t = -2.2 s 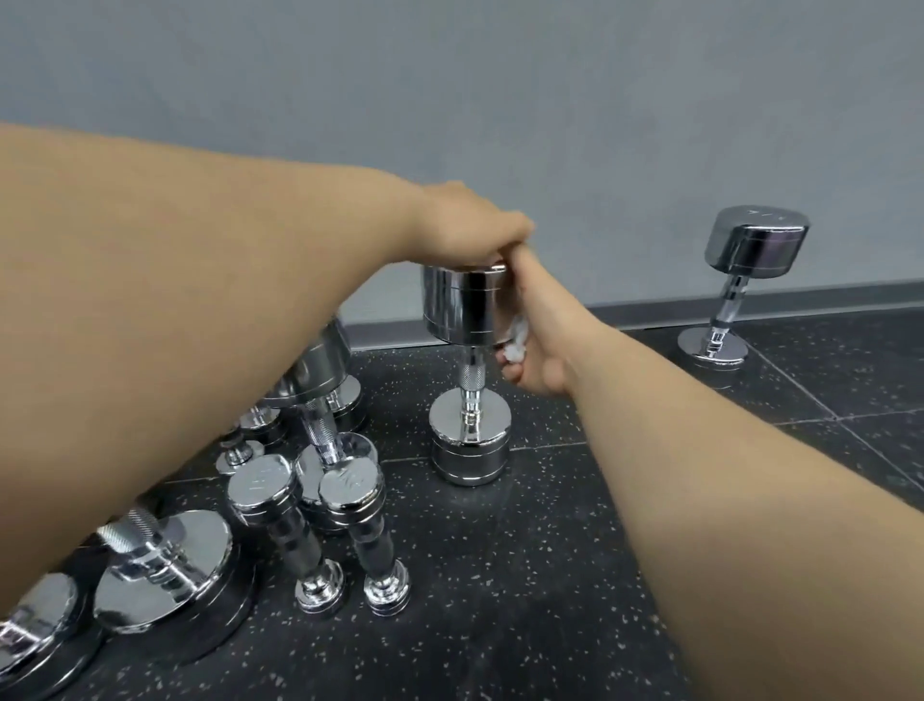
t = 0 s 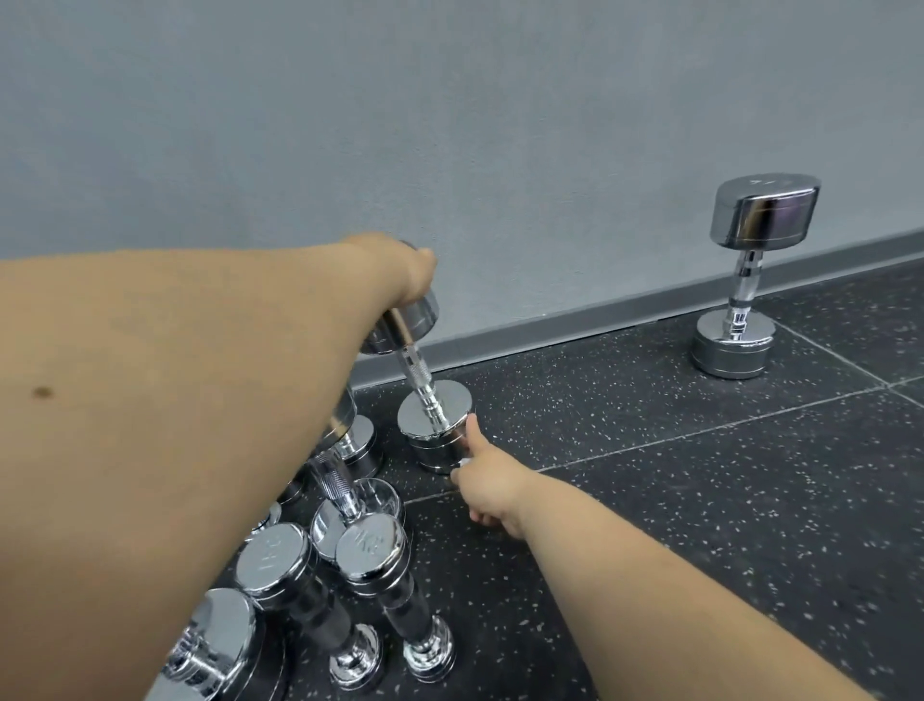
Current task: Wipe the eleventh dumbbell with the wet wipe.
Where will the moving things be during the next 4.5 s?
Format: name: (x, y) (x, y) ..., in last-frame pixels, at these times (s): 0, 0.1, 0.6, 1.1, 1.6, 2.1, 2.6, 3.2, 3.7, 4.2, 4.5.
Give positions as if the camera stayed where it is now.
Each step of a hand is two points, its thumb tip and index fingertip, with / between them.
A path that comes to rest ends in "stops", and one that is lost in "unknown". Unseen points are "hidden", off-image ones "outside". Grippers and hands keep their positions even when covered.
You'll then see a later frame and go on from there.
chrome dumbbell: (746, 279) (746, 279) (746, 279) (746, 279) (746, 279) (746, 279) (746, 279) (751, 276) (758, 299) (752, 437) (794, 661)
left hand: (420, 242)/(388, 263) (462, 249)/(414, 264) (501, 271)/(465, 225) unknown
right hand: (465, 476)/(469, 405) (473, 477)/(476, 408) (628, 404)/(608, 341) unknown

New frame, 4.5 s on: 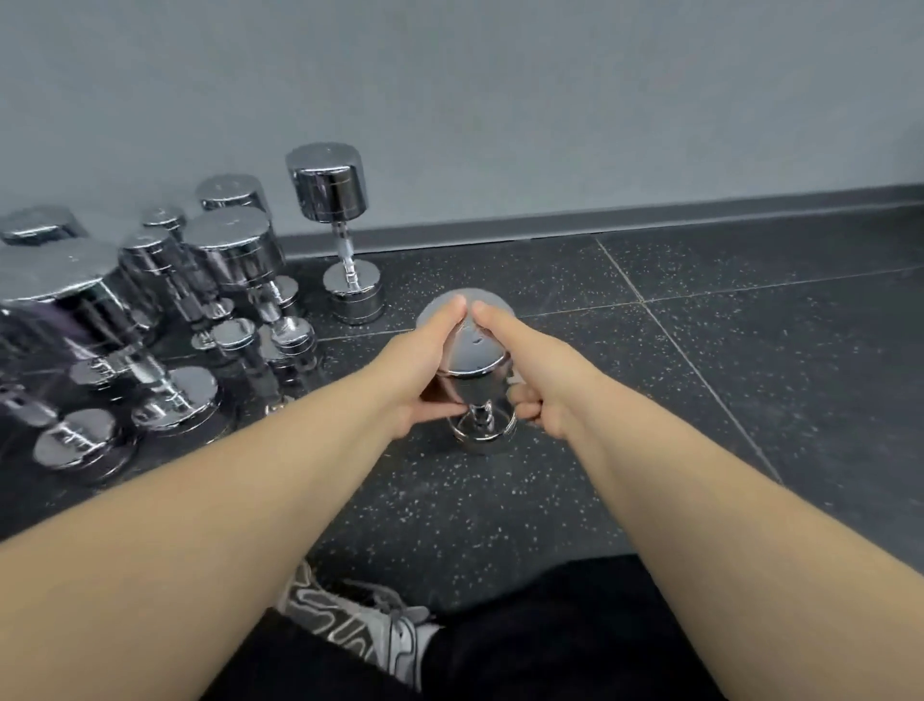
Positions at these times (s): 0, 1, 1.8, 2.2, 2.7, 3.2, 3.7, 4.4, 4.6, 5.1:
chrome dumbbell: (479, 390) (441, 435) (441, 439) (442, 435) (441, 444) (441, 447) (443, 447) (441, 461) (435, 451) (438, 451)
white wet wipe: hidden (440, 330) (403, 371) (427, 348) (448, 362) (452, 366) (488, 347) (369, 350) (418, 359) (456, 360)
left hand: (470, 297)/(469, 331) (481, 432)/(440, 332) (465, 438)/(458, 369) (483, 440)/(453, 349) (478, 446)/(441, 349) (479, 448)/(441, 349) (481, 452)/(439, 355) (454, 429)/(456, 397) (458, 463)/(433, 375) (401, 343)/(396, 340)
right hand: (469, 307)/(480, 353) (464, 328)/(459, 307) (446, 362)/(401, 366) (468, 351)/(421, 339) (474, 381)/(451, 354) (476, 393)/(461, 357) (501, 372)/(472, 377) (403, 340)/(403, 354) (447, 361)/(447, 374) (500, 362)/(490, 329)

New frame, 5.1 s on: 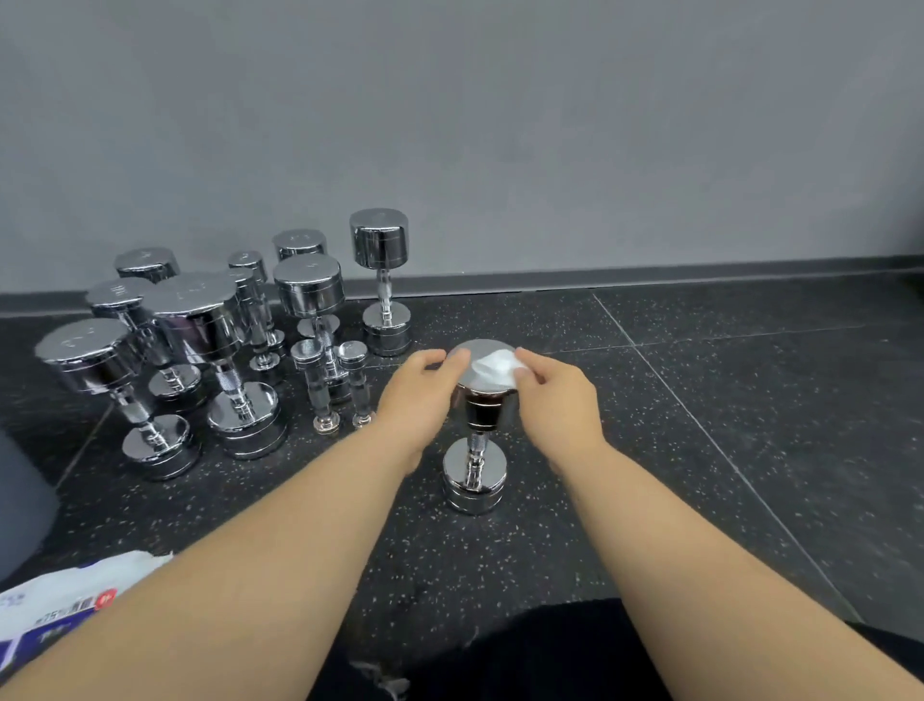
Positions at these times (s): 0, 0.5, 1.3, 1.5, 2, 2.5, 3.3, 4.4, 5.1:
white wet wipe: (495, 367) (496, 336) (531, 377) (521, 354) (532, 364) (504, 397) (475, 431) (449, 412) (441, 364)
left hand: (461, 349)/(450, 352) (438, 378)/(448, 375) (435, 388)/(450, 376) (434, 386)/(451, 374) (436, 376)/(455, 365) (438, 382)/(455, 372) (433, 391)/(453, 386) (445, 409)/(434, 388) (446, 372)/(437, 345)
right hand: (530, 367)/(520, 346) (505, 341)/(495, 355) (524, 403)/(525, 399) (524, 369)/(505, 373) (534, 376)/(518, 400) (505, 400)/(514, 395) (472, 427)/(480, 436) (504, 370)/(509, 360) (508, 369)/(513, 363)

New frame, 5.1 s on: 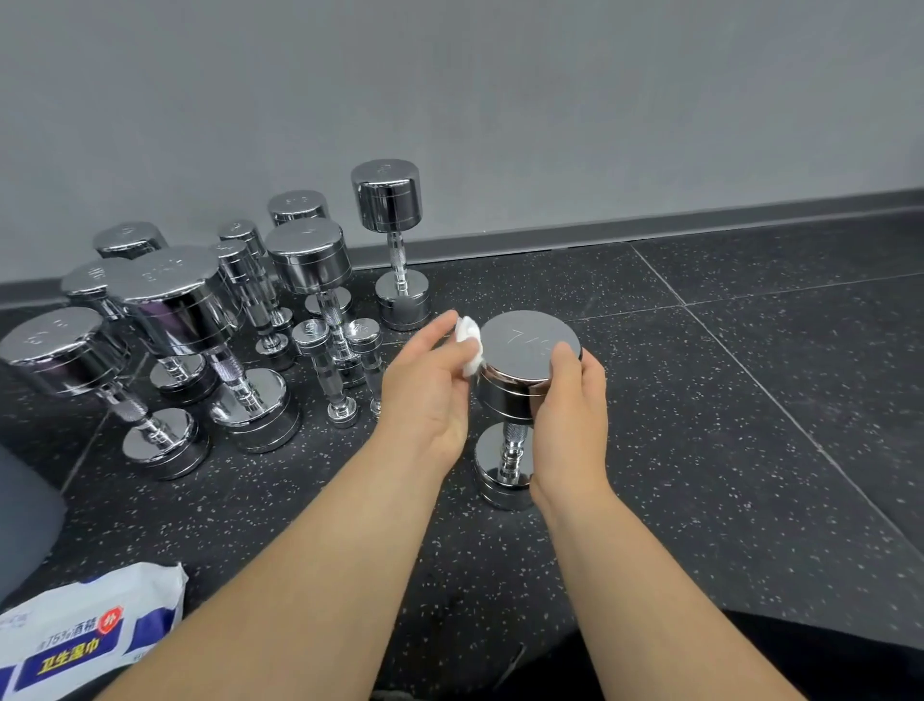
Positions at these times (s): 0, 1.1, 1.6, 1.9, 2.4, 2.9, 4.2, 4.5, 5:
white wet wipe: (468, 344) (511, 316) (510, 312) (510, 310) (540, 322) (569, 334) (582, 385) (536, 420) (518, 402)
left hand: (475, 355)/(462, 322) (498, 304)/(521, 309) (483, 325)/(514, 349) (496, 297)/(527, 313) (495, 305)/(521, 304) (490, 304)/(524, 314) (468, 384)/(478, 363) (530, 411)/(525, 430) (481, 363)/(489, 348)
right hand: (554, 348)/(556, 338) (561, 347)/(560, 336) (576, 345)/(549, 336) (573, 294)/(524, 320) (547, 344)/(529, 345) (582, 338)/(541, 358) (562, 416)/(560, 398) (515, 426)/(510, 447) (569, 374)/(579, 366)

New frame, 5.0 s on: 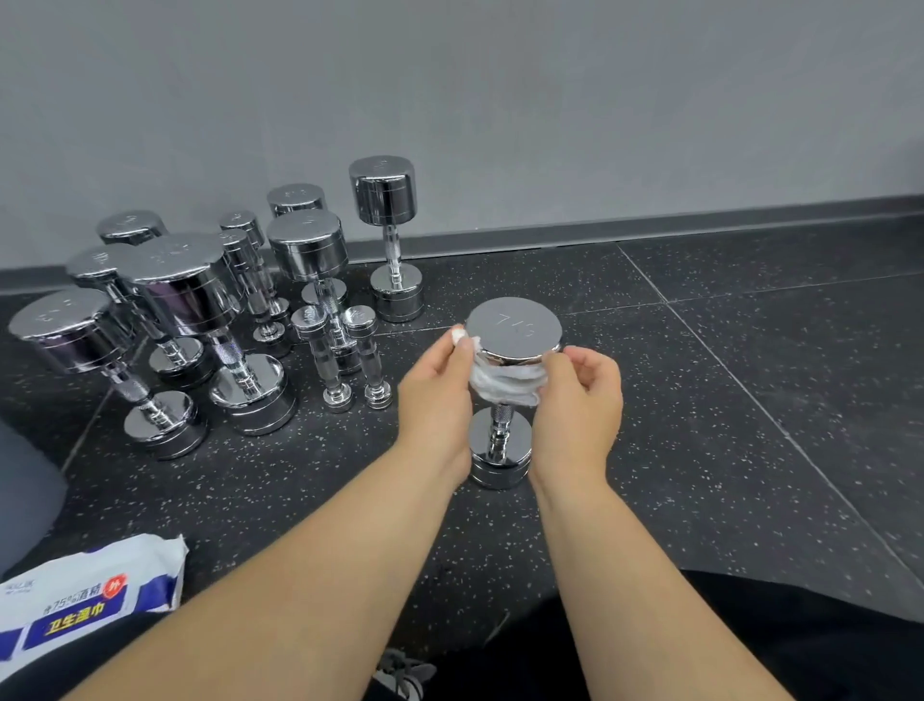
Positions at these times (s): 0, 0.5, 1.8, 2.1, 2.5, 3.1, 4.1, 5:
chrome dumbbell: (504, 411) (504, 411) (501, 409) (501, 409) (502, 407) (502, 410) (519, 399) (564, 369)
white wet wipe: (504, 380) (499, 379) (464, 320) (466, 310) (475, 303) (497, 292) (568, 383) (594, 268)
left hand: (470, 344)/(478, 331) (454, 379)/(488, 352) (474, 328)/(501, 317) (481, 312)/(499, 319) (481, 305)/(489, 314) (465, 313)/(488, 327) (537, 349)/(527, 376) (557, 381)/(542, 388)
right hand: (551, 354)/(560, 346) (568, 379)/(567, 359) (554, 324)/(537, 314) (562, 305)/(525, 314) (533, 316)/(516, 321) (559, 332)/(529, 342) (554, 314)/(545, 338) (619, 285)/(604, 289)

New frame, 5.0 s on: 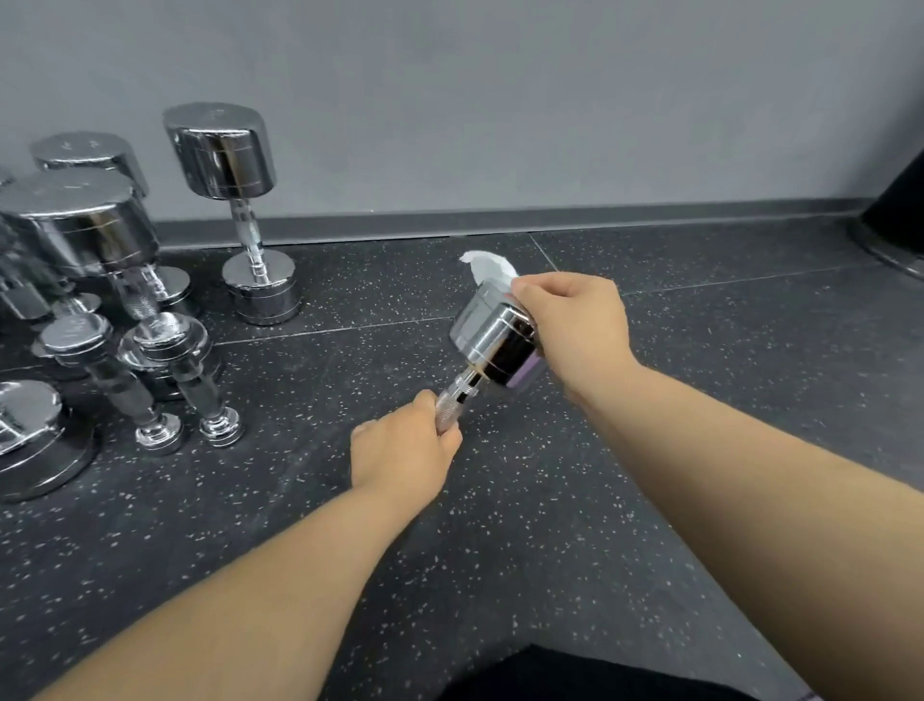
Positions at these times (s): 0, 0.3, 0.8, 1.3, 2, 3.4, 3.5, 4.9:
chrome dumbbell: (458, 393) (501, 400) (487, 420) (478, 406) (464, 379) (455, 367) (448, 366) (470, 418)
white wet wipe: (489, 267) (576, 325) (500, 384) (495, 385) (490, 357) (444, 353) (477, 340) hidden
left hand: (451, 407)/(433, 416) (485, 419)/(463, 417) (477, 415)/(456, 405) (446, 392)/(434, 402) (419, 316)/(404, 350) (404, 326)/(407, 346) (403, 328)/(406, 350) (441, 385)/(438, 399)
right hand: (521, 290)/(501, 296) (588, 350)/(578, 329) (530, 388)/(521, 399) (525, 408)/(489, 363) (522, 400)/(498, 355) (465, 371)/(434, 352) (491, 359)/(473, 338) (477, 403)/(473, 424)

